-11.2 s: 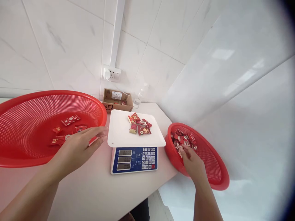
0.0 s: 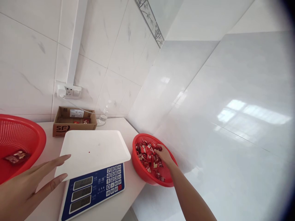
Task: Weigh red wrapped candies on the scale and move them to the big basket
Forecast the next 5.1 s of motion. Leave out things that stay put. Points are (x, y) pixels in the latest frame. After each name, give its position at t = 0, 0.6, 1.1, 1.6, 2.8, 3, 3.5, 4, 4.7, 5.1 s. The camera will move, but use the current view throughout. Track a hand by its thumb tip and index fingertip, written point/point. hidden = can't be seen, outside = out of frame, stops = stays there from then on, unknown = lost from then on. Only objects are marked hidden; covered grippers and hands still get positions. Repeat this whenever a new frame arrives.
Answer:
handful of red wrapped candies: (158, 149) (95, 156) (69, 164) (63, 161) (50, 162) (61, 168) (45, 160) (47, 161) (61, 167) (62, 173)
red candy with yellow label: hidden hidden hidden (99, 141) (105, 139) stops
small red and white candy: hidden hidden hidden hidden hidden (72, 168) (104, 159) (97, 147) (95, 149) (95, 149)
right hand: (155, 149)/(156, 145) (97, 144)/(101, 139) (78, 151)/(78, 145) (93, 142)/(96, 137) (90, 148)/(85, 145) (82, 161)/(82, 156) (102, 159)/(99, 152) (99, 152)/(94, 146) (78, 164)/(74, 161) (79, 166)/(80, 168)

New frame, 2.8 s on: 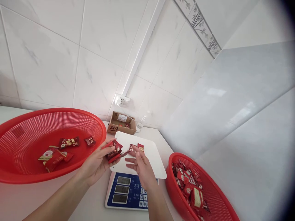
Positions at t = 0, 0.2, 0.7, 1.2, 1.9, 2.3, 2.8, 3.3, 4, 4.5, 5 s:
handful of red wrapped candies: (113, 152) (119, 159) (111, 149) (112, 150) (118, 158) (118, 163) (115, 155) (113, 154) hidden hidden hidden
small red and white candy: hidden (128, 162) (145, 165) (138, 151) (144, 153) (144, 153) (144, 153) (144, 153) hidden hidden hidden
long dark red candy: hidden hidden hidden hidden (122, 159) (122, 162) (134, 155) (136, 152) stops
square red candy with white lettering: hidden hidden hidden hidden hidden (123, 154) (118, 151) (116, 150) (141, 154) (143, 154) (143, 154)
red and black wrapped candy: hidden hidden hidden hidden hidden hidden hidden (110, 161) (114, 160) (113, 170) (147, 166)
left hand: (116, 147)/(116, 140) (121, 152)/(122, 145) (113, 144)/(113, 137) (114, 145)/(115, 138) (123, 154)/(123, 146) (125, 162)/(125, 146) (120, 153)/(118, 141) (119, 151)/(116, 139) (121, 158)/(121, 147) (123, 153)/(122, 142) (121, 150)/(122, 139)
right hand: (137, 150)/(131, 146) (132, 159)/(130, 154) (142, 164)/(139, 156) (138, 156)/(134, 148) (130, 161)/(125, 156) (129, 162)/(128, 165) (141, 154)/(140, 156) (136, 162)/(133, 154) (145, 154)/(144, 153) (136, 166)/(134, 160) (152, 166)/(151, 168)

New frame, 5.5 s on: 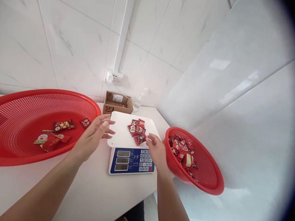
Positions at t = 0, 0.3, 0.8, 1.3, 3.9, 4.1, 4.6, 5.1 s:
red and black wrapped candy: (141, 139) (137, 139) (137, 139) (137, 138) hidden hidden hidden (143, 131)
left hand: (107, 120)/(110, 116) (101, 117)/(106, 113) (102, 116)/(107, 114) (103, 118)/(108, 115) (105, 120)/(109, 117) stops
right hand: (148, 137)/(148, 135) (152, 138)/(152, 133) (151, 139)/(150, 133) (138, 141)/(138, 132) unknown

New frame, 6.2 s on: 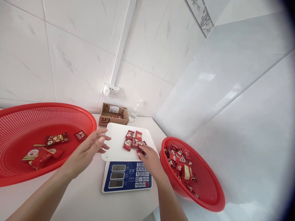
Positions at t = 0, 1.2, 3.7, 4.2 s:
right hand: (140, 152)/(139, 146) (172, 165)/(170, 165) (172, 172)/(166, 168) (171, 170)/(167, 165)

